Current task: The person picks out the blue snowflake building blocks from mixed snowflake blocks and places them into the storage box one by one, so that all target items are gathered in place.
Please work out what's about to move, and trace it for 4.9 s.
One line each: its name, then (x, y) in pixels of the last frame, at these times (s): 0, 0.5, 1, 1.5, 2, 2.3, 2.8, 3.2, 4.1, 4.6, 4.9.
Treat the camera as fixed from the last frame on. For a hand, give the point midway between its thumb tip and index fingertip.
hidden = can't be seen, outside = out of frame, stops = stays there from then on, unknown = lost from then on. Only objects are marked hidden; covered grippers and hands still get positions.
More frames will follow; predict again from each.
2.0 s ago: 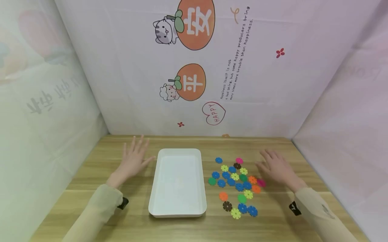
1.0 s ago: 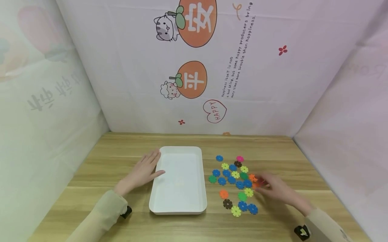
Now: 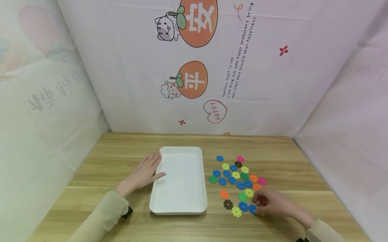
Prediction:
blue snowflake block: (253, 209) (252, 209) (252, 209) (253, 209) (248, 203) (236, 195) (210, 189) (190, 189) (169, 196) (167, 198) (167, 199)
right hand: (258, 208) (257, 211) (256, 210) (257, 209) (253, 199) (242, 192) (216, 186) (196, 186) (175, 193) stops

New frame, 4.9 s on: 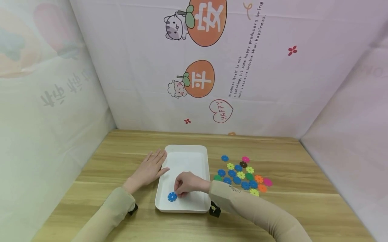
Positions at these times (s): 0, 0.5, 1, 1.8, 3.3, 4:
right hand: (180, 193) (186, 188) (206, 181) (246, 196) (254, 208) (255, 206)

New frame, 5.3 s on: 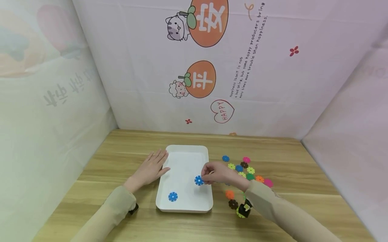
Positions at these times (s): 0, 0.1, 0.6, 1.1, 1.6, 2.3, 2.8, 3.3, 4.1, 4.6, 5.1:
blue snowflake block: (199, 180) (195, 181) (182, 184) (176, 185) (174, 187) stops
right hand: (206, 178) (202, 179) (187, 181) (182, 183) (180, 185) (182, 184) (192, 180) (222, 175) (258, 181) (260, 185) (259, 186)

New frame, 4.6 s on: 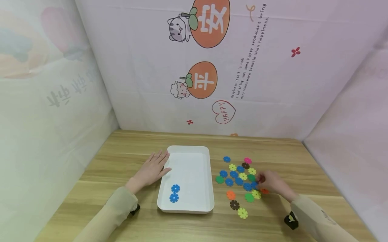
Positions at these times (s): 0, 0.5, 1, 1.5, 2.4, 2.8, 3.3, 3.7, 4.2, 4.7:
blue snowflake block: (255, 184) (254, 184) (255, 184) (252, 180) (199, 172) (187, 176) (178, 178) (176, 179) stops
right hand: (261, 186) (260, 186) (261, 186) (258, 179) (206, 170) (193, 174) (184, 177) stops

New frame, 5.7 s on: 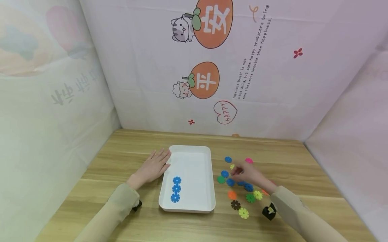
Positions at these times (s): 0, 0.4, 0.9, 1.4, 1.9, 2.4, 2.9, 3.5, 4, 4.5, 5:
blue snowflake block: (249, 188) (249, 188) (248, 187) (248, 186) (247, 186) (227, 174) (203, 169) (183, 170) (178, 171) stops
right hand: (235, 176) (251, 183) (254, 187) (253, 188) (254, 184) (233, 172) (209, 167) (189, 168) (183, 168) stops

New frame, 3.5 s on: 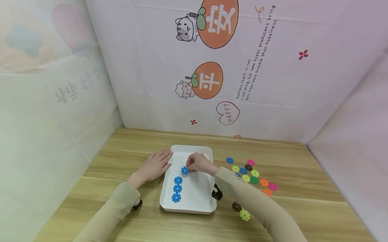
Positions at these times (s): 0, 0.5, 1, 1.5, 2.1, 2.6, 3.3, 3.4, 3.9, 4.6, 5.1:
blue snowflake block: (242, 183) (242, 183) (242, 183) (242, 183) (242, 183) (242, 183) (242, 183) (242, 183) (242, 183) (242, 184) (232, 175)
right hand: (191, 168) (185, 169) (184, 169) (184, 169) (194, 166) (220, 166) (246, 181) (247, 183) (246, 185) (248, 184) (237, 172)

